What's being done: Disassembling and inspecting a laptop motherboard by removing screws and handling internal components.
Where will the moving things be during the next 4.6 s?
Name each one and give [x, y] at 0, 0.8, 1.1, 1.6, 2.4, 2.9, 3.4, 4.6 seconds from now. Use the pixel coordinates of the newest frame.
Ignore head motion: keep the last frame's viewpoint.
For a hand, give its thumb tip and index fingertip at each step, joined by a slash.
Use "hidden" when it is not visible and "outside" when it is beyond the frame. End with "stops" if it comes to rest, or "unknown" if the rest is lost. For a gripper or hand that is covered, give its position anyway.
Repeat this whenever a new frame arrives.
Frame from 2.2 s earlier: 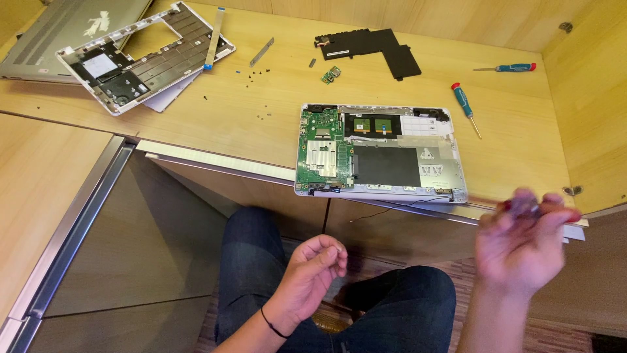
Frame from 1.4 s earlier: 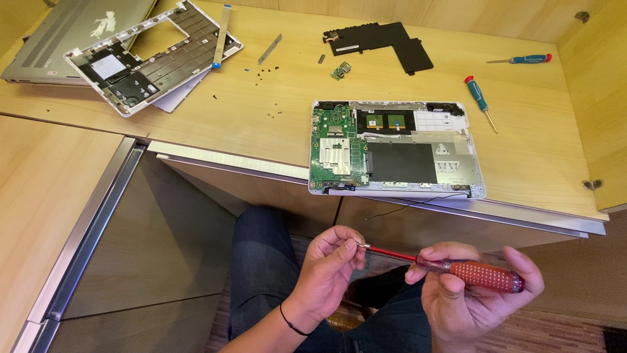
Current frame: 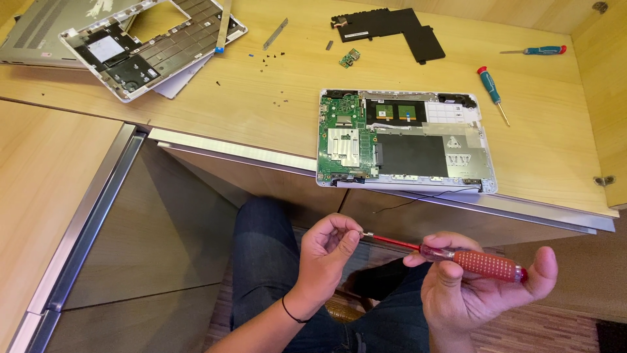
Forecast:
red-handled screwdriver: [446, 255] [437, 247] [454, 231] [424, 161] [414, 154] [403, 150] [390, 141] [380, 147]
tiny silver screw: [362, 233] [358, 228] [372, 211] [361, 174] [360, 172] [357, 171] [361, 172] [361, 178]
left hand: [358, 232]/[360, 232] [354, 230]/[354, 225] [346, 224]/[348, 221] [348, 192]/[358, 179] [342, 193]/[357, 179] [343, 193]/[356, 179] [347, 204]/[356, 194] [373, 147]/[378, 147]
right hand: [451, 256]/[537, 256] [446, 251]/[518, 245] [467, 227]/[547, 230] [420, 156]/[468, 126] [407, 150]/[448, 115] [395, 152]/[422, 118] [371, 131]/[401, 133] [399, 140]/[370, 137]

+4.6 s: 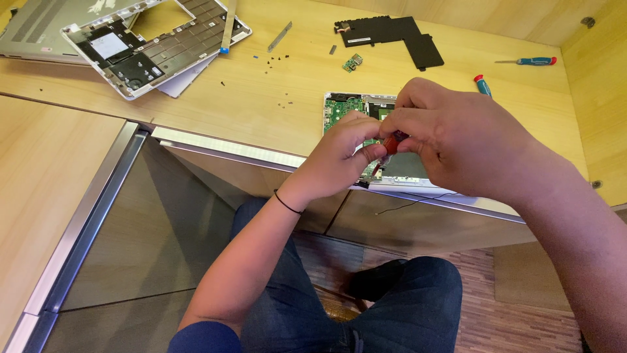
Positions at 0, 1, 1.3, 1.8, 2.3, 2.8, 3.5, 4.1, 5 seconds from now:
red-handled screwdriver: [391, 147] [396, 148] [405, 136] [396, 151] [386, 154] [443, 156] [506, 308] [415, 293] [441, 284]
left hand: [382, 147]/[388, 148] [394, 163]/[391, 144] [396, 154]/[389, 147] [284, 100]/[288, 90] [280, 103]/[280, 105] [275, 104]/[278, 98] [280, 103]/[278, 102] [269, 95]/[270, 97] [314, 217]/[315, 213]
right hand: [410, 141]/[383, 138] [419, 142]/[407, 147] [396, 127]/[444, 144] [392, 132]/[418, 141] [381, 148]/[401, 135] [431, 143]/[491, 117] [525, 299]/[546, 292] [415, 280]/[417, 266] [453, 273]/[481, 257]

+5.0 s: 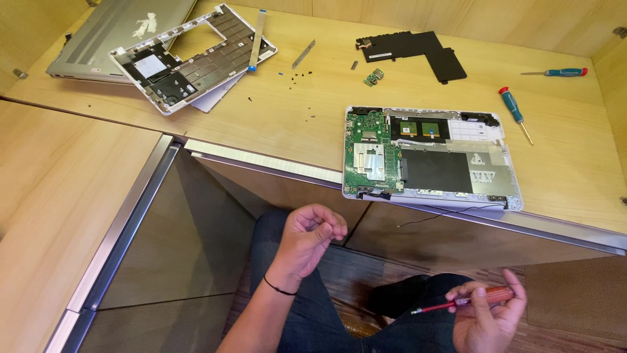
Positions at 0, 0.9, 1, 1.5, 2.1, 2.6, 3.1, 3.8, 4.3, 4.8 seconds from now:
red-handled screwdriver: [464, 301] [479, 321] [479, 319] [480, 321] [485, 320] [476, 297] [463, 288] [400, 182] [389, 174] [363, 157]
tiny silver screw: [333, 227] [393, 267] [394, 266] [398, 262] [400, 265] [389, 248] [382, 241] [348, 190] [346, 185] [343, 186]
left hand: [333, 228]/[333, 224] [389, 262]/[395, 265] [390, 261]/[395, 264] [394, 260]/[399, 261] [397, 261]/[402, 264] [388, 248]/[391, 248] [382, 244]/[385, 238] [342, 215]/[345, 189] [345, 194]/[347, 190] [346, 195]/[343, 188]
right hand: [477, 289]/[508, 273] [488, 295]/[505, 315] [524, 340]/[505, 311] [490, 303]/[504, 315] [502, 343]/[511, 317] [482, 300]/[576, 329] [469, 292]/[550, 318] [394, 185]/[432, 158] [381, 176]/[410, 140] [356, 155]/[361, 138]

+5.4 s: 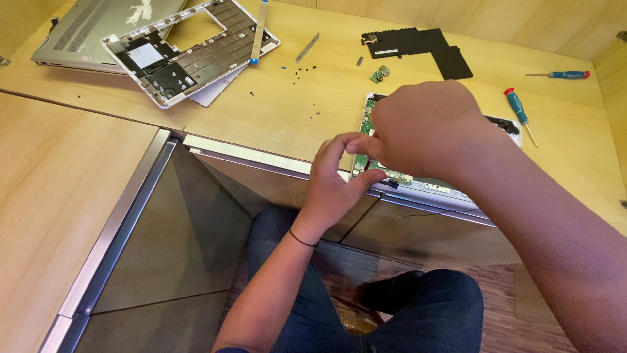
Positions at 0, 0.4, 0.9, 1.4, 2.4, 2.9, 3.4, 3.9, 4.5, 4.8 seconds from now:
red-handled screwdriver: [369, 160] [374, 140] [369, 135] [382, 145] [375, 143] [378, 145] [375, 159] [478, 199] [519, 299] [529, 310]
tiny silver screw: hidden hidden hidden hidden hidden hidden hidden hidden [414, 242] [427, 251]
left hand: [384, 173]/[365, 143] [385, 149]/[375, 133] [369, 145]/[365, 116] [393, 151]/[383, 118] [384, 154]/[379, 135] [384, 151]/[374, 123] [296, 113]/[298, 100] [311, 120]/[314, 121] [413, 241]/[411, 240] [424, 250]/[423, 249]
right hand: [350, 142]/[407, 148] [388, 139]/[373, 133] [406, 131]/[379, 123] [373, 120]/[416, 135] [405, 146]/[382, 149] [397, 141]/[403, 139] [367, 133]/[386, 133] [497, 199]/[525, 179] [554, 330]/[597, 328] [558, 340]/[600, 344]

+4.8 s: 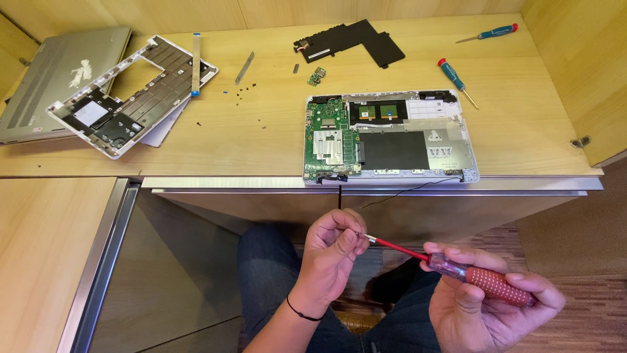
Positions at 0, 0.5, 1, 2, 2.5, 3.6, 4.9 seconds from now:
red-handled screwdriver: [451, 268] [466, 282] [454, 300] [463, 249] [423, 112] [389, 100] [358, 92]
tiny silver screw: [360, 234] [373, 234] [381, 235] [380, 217] [366, 130] [354, 132] hidden
left hand: [355, 234]/[358, 233] [372, 234]/[374, 234] [379, 236]/[381, 235] [353, 224]/[357, 211] [350, 152]/[355, 137] [342, 153]/[351, 138] [367, 102]/[358, 98]
right hand: [474, 291]/[515, 285] [491, 300]/[531, 314] [479, 334]/[510, 326] [488, 270]/[525, 258] [427, 106]/[449, 91] [387, 97]/[400, 77] [361, 79]/[366, 80]

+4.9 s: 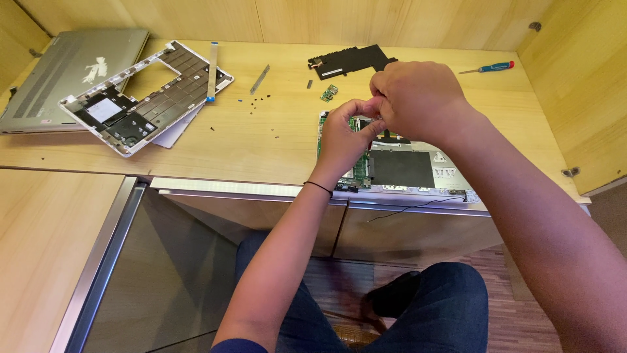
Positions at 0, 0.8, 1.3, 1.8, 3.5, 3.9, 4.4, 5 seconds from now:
red-handled screwdriver: [378, 111] [384, 119] [381, 127] [377, 127] [518, 276] [491, 252] [457, 272] [469, 274]
tiny silver screw: hidden hidden hidden hidden hidden [332, 223] [358, 234] [357, 234]
left hand: [387, 120]/[378, 116] [342, 117]/[348, 110] [342, 117]/[343, 111] [340, 119]/[341, 116] [270, 132]/[272, 133] [332, 224]/[331, 225] [357, 234]/[359, 236] [352, 232]/[356, 234]
right hand: [381, 99]/[386, 100] [392, 99]/[390, 100] [368, 98]/[407, 95] [372, 114]/[395, 110] [542, 289]/[519, 282] [547, 270]/[523, 253] [507, 279]/[466, 259] [511, 274]/[481, 264]

